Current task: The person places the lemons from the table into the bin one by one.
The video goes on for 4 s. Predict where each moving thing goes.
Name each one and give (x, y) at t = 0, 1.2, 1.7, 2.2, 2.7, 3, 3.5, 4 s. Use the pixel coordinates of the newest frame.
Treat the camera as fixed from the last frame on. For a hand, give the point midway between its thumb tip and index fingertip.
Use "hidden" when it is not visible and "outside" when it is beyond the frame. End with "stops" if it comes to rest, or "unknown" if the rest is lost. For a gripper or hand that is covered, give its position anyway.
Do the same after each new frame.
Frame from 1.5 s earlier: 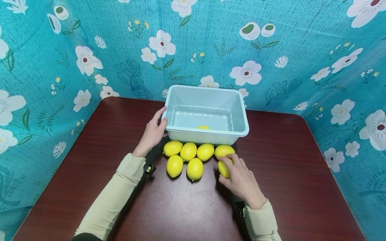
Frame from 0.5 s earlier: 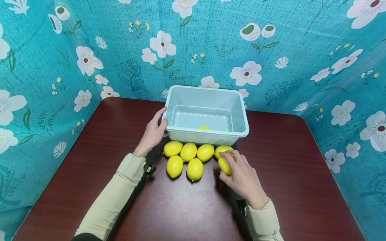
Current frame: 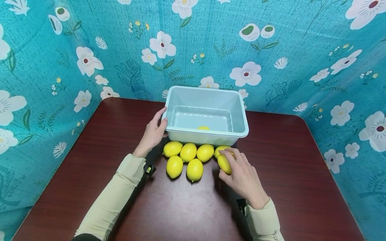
yellow lemon: (226, 163) (225, 158) (224, 154) (223, 149) (223, 143) (222, 141) (220, 137) (219, 133)
right hand: (224, 162) (225, 157) (224, 153) (222, 148) (221, 143) (220, 142) (219, 138) (218, 133)

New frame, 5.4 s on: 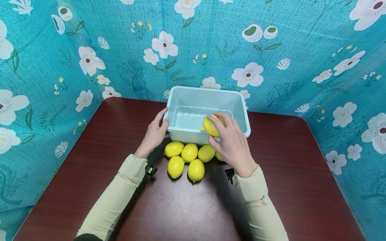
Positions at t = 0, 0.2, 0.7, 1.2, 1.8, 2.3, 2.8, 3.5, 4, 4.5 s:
yellow lemon: (213, 126) (212, 124) (208, 121) (206, 121) (204, 120) (204, 120) (196, 126) stops
right hand: (212, 126) (211, 123) (207, 121) (206, 121) (205, 121) (204, 121) (205, 120) (215, 121) (219, 122) (223, 125)

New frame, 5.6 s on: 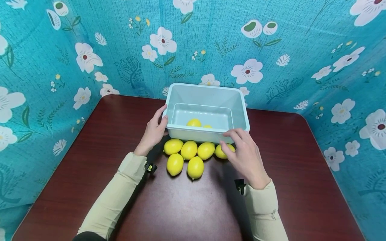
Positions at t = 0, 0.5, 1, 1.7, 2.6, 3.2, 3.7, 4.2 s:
right hand: (226, 140) (224, 150) (223, 152) (225, 155) (225, 158) (224, 159) stops

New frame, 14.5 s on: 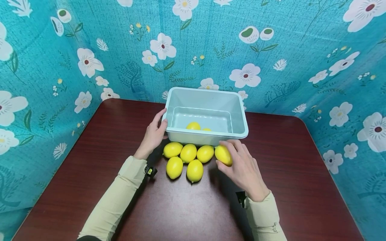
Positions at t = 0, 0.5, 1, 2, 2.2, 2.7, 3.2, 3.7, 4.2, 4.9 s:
yellow lemon: (224, 155) (224, 154) (223, 152) (225, 146) (226, 145) (227, 142) (229, 140) (229, 137) (230, 133) (230, 128)
right hand: (222, 153) (222, 152) (222, 151) (224, 145) (225, 143) (227, 141) (229, 138) (229, 135) (229, 132) (229, 126)

